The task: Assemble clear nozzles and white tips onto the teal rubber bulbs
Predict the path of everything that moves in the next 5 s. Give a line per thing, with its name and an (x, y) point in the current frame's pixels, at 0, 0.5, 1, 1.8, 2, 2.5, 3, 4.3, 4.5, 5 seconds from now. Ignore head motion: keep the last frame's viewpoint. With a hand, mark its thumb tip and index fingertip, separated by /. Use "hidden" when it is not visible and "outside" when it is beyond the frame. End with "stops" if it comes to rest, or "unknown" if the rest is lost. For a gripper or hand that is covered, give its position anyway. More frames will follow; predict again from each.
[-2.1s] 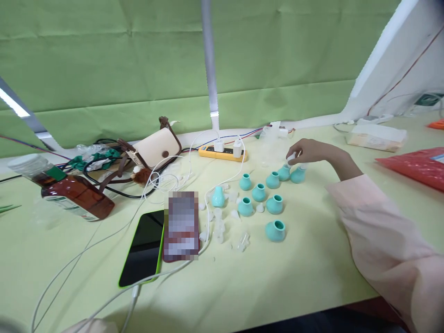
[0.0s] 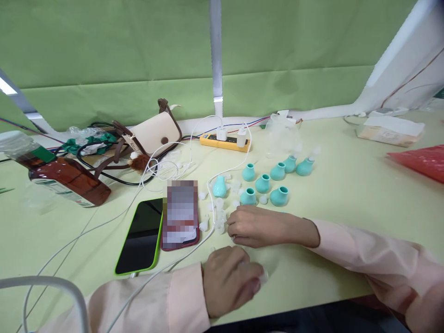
clear plastic nozzle: (264, 275) (244, 237) (276, 231) (238, 245) (238, 243) (237, 243) (243, 250) (243, 254) stops
small white valve plug: (249, 229) (261, 223) (257, 231) (251, 245) (249, 242) hidden hidden hidden hidden (246, 257)
left hand: (256, 276)/(264, 272) (244, 237)/(248, 228) (265, 220)/(279, 233) (244, 251)/(247, 235) (243, 250)/(246, 233) (244, 249)/(243, 233) (247, 253)/(245, 246) (244, 259)/(239, 251) (245, 262)/(241, 249) (245, 263)/(243, 250)
right hand: (236, 235)/(243, 240) (265, 224)/(264, 226) (265, 230)/(268, 233) (256, 249)/(252, 245) (255, 249)/(249, 241) (252, 248)/(246, 236) (252, 258)/(248, 241) (252, 260)/(248, 247) (255, 263)/(252, 249) (255, 259)/(252, 249)

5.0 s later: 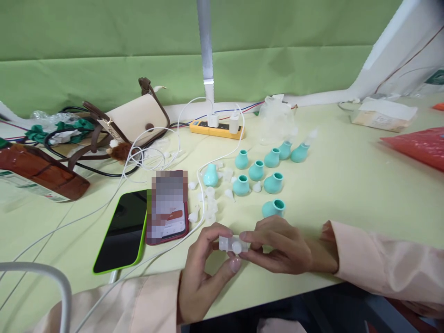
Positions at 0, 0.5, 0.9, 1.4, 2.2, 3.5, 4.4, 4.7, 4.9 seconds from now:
teal rubber bulb: (273, 209) (273, 209) (273, 209) (273, 209) (260, 217) (251, 250) (251, 238) (250, 245) (248, 255)
clear plastic nozzle: (233, 245) (232, 246) (231, 246) (233, 246) (230, 240) (221, 243) (221, 243) (220, 245) (219, 247)
left hand: (236, 255)/(233, 241) (244, 255)/(235, 237) (242, 254)/(241, 236) (239, 251)/(245, 232) (237, 248)/(225, 233) (228, 238)/(222, 245) (228, 228)/(218, 254) (220, 229)/(215, 259) (220, 230)/(215, 260)

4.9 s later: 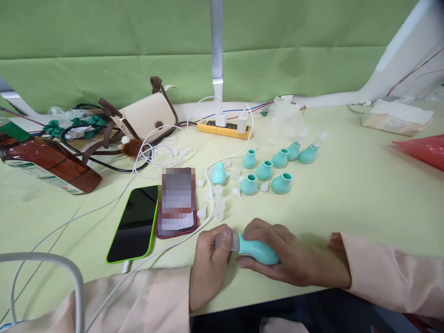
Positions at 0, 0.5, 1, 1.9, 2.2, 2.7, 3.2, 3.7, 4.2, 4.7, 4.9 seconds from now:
teal rubber bulb: (259, 251) (259, 239) (256, 240) (226, 241) (229, 246) (228, 249) (228, 249) (229, 253) (231, 258) (229, 260) (228, 260)
clear plastic nozzle: (229, 242) (229, 242) (227, 241) (239, 226) (249, 234) (252, 237) (251, 237) (254, 242) (254, 245) (251, 246) (250, 245)
white cone tip: (264, 187) (264, 187) (264, 187) (264, 187) (264, 187) (277, 227) (264, 228) (266, 235) (267, 240) (261, 241) (261, 240)
left hand: (230, 226)/(224, 255) (236, 228)/(223, 254) (234, 228)/(224, 254) (240, 237)/(234, 228) (242, 244)/(242, 235) (249, 249)/(245, 237) (249, 245)/(247, 235) (251, 250)/(250, 239) (253, 254)/(254, 255) (250, 253)/(252, 248) (249, 254)/(251, 246)
right hand: (243, 263)/(245, 245) (240, 261)/(242, 228) (247, 250)/(245, 236) (268, 199)/(268, 183) (268, 184)/(271, 180) (289, 216)/(287, 219) (277, 222)/(274, 223) (278, 243)/(269, 238) (277, 250)/(279, 253) (272, 252)/(276, 254) (271, 253)/(271, 249)

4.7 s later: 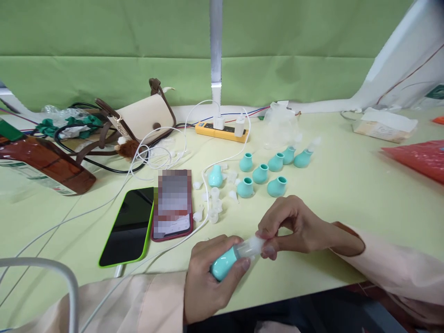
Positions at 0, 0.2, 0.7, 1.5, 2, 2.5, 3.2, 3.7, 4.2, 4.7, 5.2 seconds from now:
teal rubber bulb: (224, 264) (224, 263) (227, 256) (224, 254) (227, 252) (330, 213) (295, 169) stops
clear plastic nozzle: (246, 249) (245, 248) (247, 243) (244, 239) (247, 239) (333, 191) (305, 157) stops
clear plastic nozzle: (214, 212) (214, 212) (214, 212) (214, 212) (214, 212) (214, 212) (214, 212) (214, 212) (232, 216) (235, 235) (237, 238)
white cone tip: (257, 244) (257, 243) (258, 236) (254, 230) (257, 230) (335, 177) (312, 149) stops
left hand: (245, 256)/(248, 251) (244, 257)/(247, 249) (246, 256)/(244, 243) (244, 249)/(244, 239) (246, 248)/(247, 241) (244, 248)/(253, 243) (240, 250)/(252, 259) (243, 268)/(255, 278) (244, 241)/(232, 249) (244, 238)/(240, 232) (248, 244)/(242, 234)
right hand: (267, 255)/(270, 256) (265, 255)/(266, 252) (264, 248)/(251, 241) (261, 230)/(250, 236) (256, 233)/(245, 231) (340, 169)/(340, 170) (323, 139)/(323, 130) (226, 216)/(211, 211) (244, 221)/(246, 226) (258, 209)/(255, 207) (256, 191)/(261, 196)

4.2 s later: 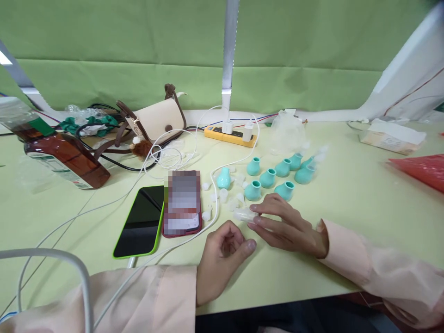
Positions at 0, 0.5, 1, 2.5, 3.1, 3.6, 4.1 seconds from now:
clear plastic nozzle: (243, 215) (245, 234) stops
left hand: (254, 240)/(242, 247) (253, 237)/(249, 232) (257, 244)/(251, 235) (257, 240)/(252, 228) stops
right hand: (254, 222)/(256, 225) (267, 211)/(264, 209) (264, 194)/(268, 200) (258, 239)/(250, 235) (257, 241)/(252, 234) (256, 245)/(252, 239) (256, 248)/(251, 234)

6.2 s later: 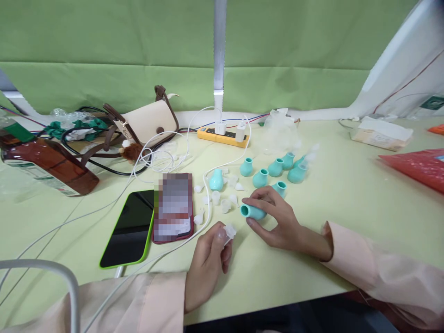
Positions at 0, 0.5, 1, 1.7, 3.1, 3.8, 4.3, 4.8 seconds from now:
teal rubber bulb: (253, 211) (253, 203) (251, 202) (262, 244) (261, 249) (260, 244) (235, 247) (228, 263)
clear plastic nozzle: (228, 233) (233, 236) (235, 235) (234, 238) (233, 242) (233, 232) (234, 242) (235, 242)
left hand: (225, 226)/(228, 252) (245, 239)/(234, 226) (245, 246)/(241, 226) (234, 230)/(229, 252) (238, 236)/(232, 254) (242, 245)/(238, 246) (238, 248)/(239, 239) (234, 248)/(241, 246)
right hand: (251, 216)/(244, 200) (251, 208)/(247, 196) (250, 207)/(243, 193) (256, 248)/(249, 237) (252, 254)/(250, 240) (249, 258)/(248, 229) (255, 240)/(244, 213) (240, 210)/(232, 207)

